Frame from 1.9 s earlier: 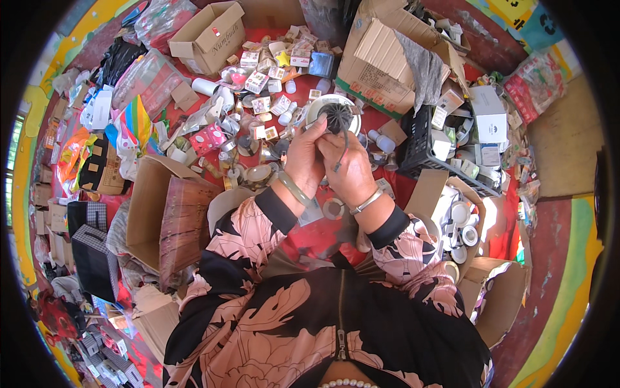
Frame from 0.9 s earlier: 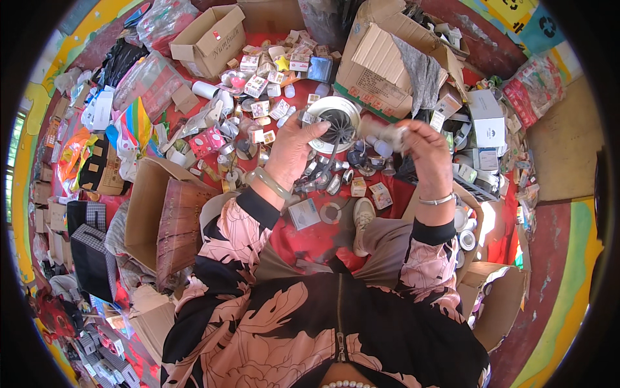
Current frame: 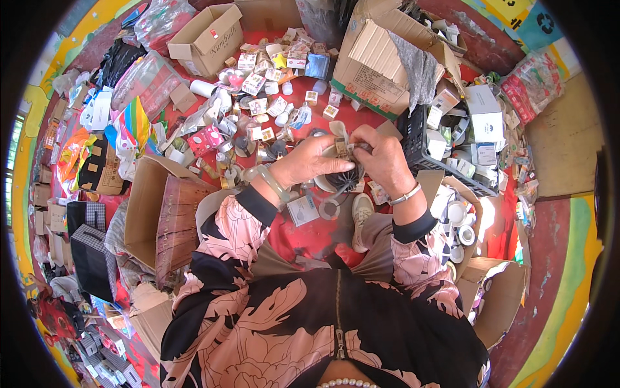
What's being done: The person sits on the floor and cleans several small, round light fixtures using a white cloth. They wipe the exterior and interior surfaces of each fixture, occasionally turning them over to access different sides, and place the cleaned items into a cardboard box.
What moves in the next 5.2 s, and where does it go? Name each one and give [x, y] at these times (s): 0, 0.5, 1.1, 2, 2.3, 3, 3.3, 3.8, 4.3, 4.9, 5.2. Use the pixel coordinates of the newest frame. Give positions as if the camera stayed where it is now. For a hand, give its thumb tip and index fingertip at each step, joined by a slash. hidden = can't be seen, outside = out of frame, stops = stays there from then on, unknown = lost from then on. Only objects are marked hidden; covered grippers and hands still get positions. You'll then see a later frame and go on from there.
round white downlight with black finned back: [339, 170] [342, 138] [332, 135] [337, 157] [338, 124] [337, 139] [349, 154] [351, 163] [322, 143] [338, 151] [340, 156]
white cleaning cloth: [343, 139] [370, 135] [360, 141] [351, 143] [356, 129] [382, 121] [356, 121] [393, 115] [389, 119] [376, 126] [353, 130]
left hand: [348, 167]/[354, 150] [321, 122]/[336, 120] [313, 119]/[326, 117] [334, 154]/[340, 142] [320, 133]/[335, 114] [334, 176]/[336, 103] [345, 191]/[347, 120] [339, 196]/[356, 129] [277, 157]/[328, 112] [307, 157]/[341, 122] [309, 158]/[345, 124]
right hand: [358, 148]/[355, 141] [368, 139]/[367, 132] [361, 145]/[359, 140] [363, 155]/[361, 148] [361, 144]/[360, 125] [389, 124]/[390, 113] [357, 133]/[361, 123] [393, 120]/[396, 112] [421, 117]/[416, 104] [406, 120]/[404, 109] [349, 141]/[347, 125]

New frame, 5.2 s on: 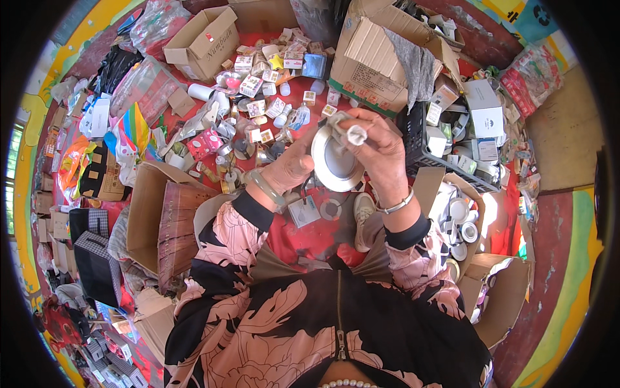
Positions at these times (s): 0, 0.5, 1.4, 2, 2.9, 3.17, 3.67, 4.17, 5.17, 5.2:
round white downlight with black finned back: [336, 158] [326, 138] [333, 149] [329, 141] [316, 121] [329, 154] [309, 172] [328, 173] [325, 155] [322, 154]
white cleaning cloth: [349, 131] [339, 186] [338, 174] [340, 164] [490, 282] [416, 338] hidden hidden hidden hidden
left hand: [304, 162]/[341, 124] [292, 150]/[330, 110] [310, 160]/[347, 123] [315, 155]/[335, 110] [286, 108]/[310, 102] [304, 138]/[324, 133] [289, 161]/[304, 156] [312, 158]/[323, 153] [297, 139]/[318, 140] [295, 139]/[316, 139]
right hand: [345, 142]/[343, 126] [344, 184]/[334, 179] [344, 171]/[329, 162] [350, 163]/[340, 151] [471, 292]/[476, 287] [423, 337]/[426, 332] [394, 319]/[392, 320] [407, 296]/[404, 297] [409, 330]/[404, 329] [408, 329]/[404, 328]

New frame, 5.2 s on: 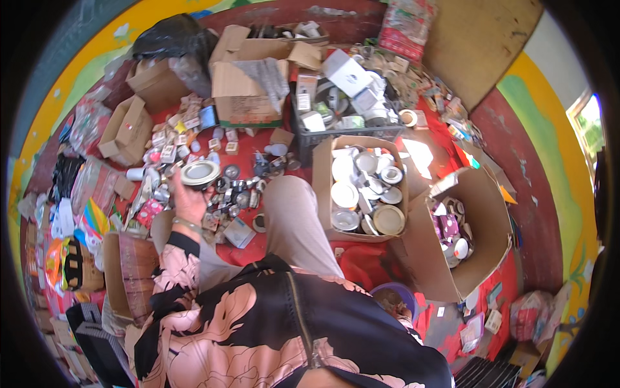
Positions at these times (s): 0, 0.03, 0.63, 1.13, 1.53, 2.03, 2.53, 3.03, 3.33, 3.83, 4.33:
round white downlight with black finned back: [200, 174] [198, 174] [199, 180] [197, 180] [196, 180] [196, 180] [196, 181] [195, 180] [193, 188] [193, 190] [199, 186]
left hand: [173, 170]/[193, 166] [173, 171]/[192, 166] [174, 176]/[196, 169] [173, 177]/[194, 168] [172, 177]/[192, 168] [172, 177]/[192, 170] [172, 178]/[193, 172] [170, 177]/[191, 169] [163, 184]/[194, 166] [160, 186]/[188, 169] [169, 181]/[196, 168]
right hand: [396, 298]/[392, 299] [395, 297]/[391, 299] [379, 270]/[376, 273] [385, 265]/[381, 268] [391, 265]/[388, 269] [400, 266]/[396, 270] [414, 271]/[411, 275] [433, 278]/[429, 282] [440, 281]/[437, 284] [455, 271]/[451, 283] [401, 240]/[400, 239]

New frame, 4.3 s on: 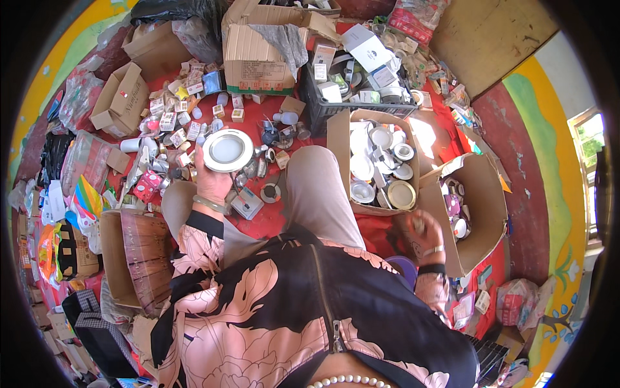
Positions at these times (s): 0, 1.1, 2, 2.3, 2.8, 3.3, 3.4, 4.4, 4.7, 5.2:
round white downlight with black finned back: [228, 151] [215, 115] [180, 116] [195, 112] [210, 114] [211, 127] [214, 132] [215, 126] [208, 124] [206, 122]
white cleaning cloth: [418, 225] [248, 99] [249, 88] [297, 67] [279, 70] [216, 114] [217, 117] [216, 108] [206, 137] [210, 117]
left hand: [194, 144]/[224, 131] [180, 112]/[217, 97] [144, 121]/[180, 98] [161, 114]/[191, 94] [176, 113]/[203, 97] [190, 124]/[210, 112] [197, 128]/[213, 116] [219, 127]/[214, 114] [176, 122]/[203, 111] [178, 114]/[202, 108]
right hand: [420, 215]/[419, 214] [249, 74]/[230, 79] [283, 77]/[275, 74] [296, 69]/[293, 73] [290, 50]/[283, 54] [212, 153]/[200, 137] [210, 151]/[200, 134] [208, 138]/[197, 118] [215, 155]/[209, 134] [214, 138]/[211, 117]

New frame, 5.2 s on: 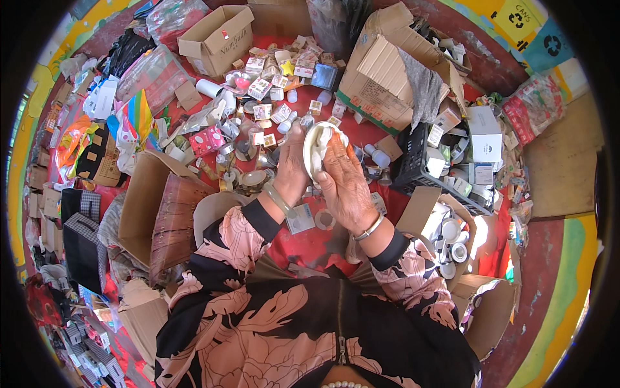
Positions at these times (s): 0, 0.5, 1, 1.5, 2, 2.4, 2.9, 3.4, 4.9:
round white downlight with black finned back: [322, 152] [311, 139] [322, 148] [326, 168] [312, 146] [322, 154] [329, 158] [329, 150] [341, 177]
white cleaning cloth: [325, 145] [307, 168] [288, 168] [320, 127] [401, 146] [358, 165] [358, 162] [352, 164] [359, 183]
left hand: [295, 126]/[321, 128] [278, 119]/[311, 123] [288, 134]/[321, 133] [309, 144]/[325, 135] [288, 127]/[311, 119] [318, 142]/[331, 138] [319, 154]/[333, 143] [319, 146]/[324, 131] [333, 139]/[348, 150]
right hand: [320, 174]/[326, 145] [308, 197]/[313, 163] [303, 190]/[305, 152] [335, 150]/[344, 124] [410, 132]/[417, 125] [308, 169]/[327, 129] [304, 181]/[317, 136] [304, 201]/[309, 153] [368, 138]/[348, 142]

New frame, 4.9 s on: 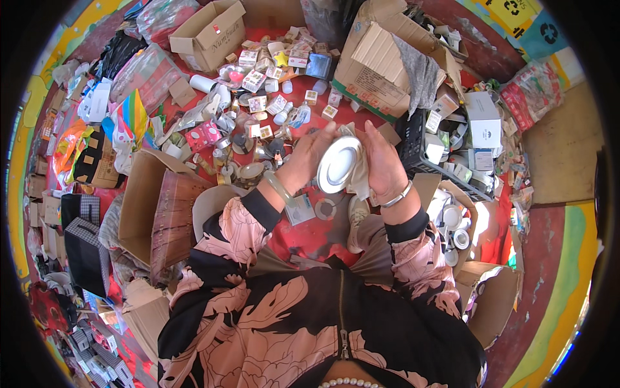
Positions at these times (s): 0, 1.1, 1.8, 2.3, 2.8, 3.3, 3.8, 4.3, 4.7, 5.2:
round white downlight with black finned back: [339, 164] [336, 166] [325, 134] [359, 120] [346, 117] [323, 98] [346, 124] [343, 167] [345, 135] [348, 139]
white cleaning cloth: [358, 170] [342, 161] [337, 154] [351, 130] [341, 137] [382, 128] [366, 150] [357, 153] [374, 143] [378, 137]
left hand: [330, 126]/[345, 137] [330, 130]/[345, 139] [301, 113]/[318, 110] [321, 113]/[341, 118] [319, 123]/[329, 122] [296, 106]/[307, 101] [320, 125]/[330, 114] [331, 156]/[335, 152] [320, 129]/[331, 124] [327, 135]/[338, 128]
right hand: [366, 125]/[345, 129] [348, 145]/[346, 141] [347, 138]/[350, 134] [370, 151]/[367, 140] [357, 161]/[349, 144] [397, 124]/[394, 116] [368, 136]/[366, 128] [365, 155]/[358, 144] [370, 136]/[367, 131] [372, 140]/[370, 132]

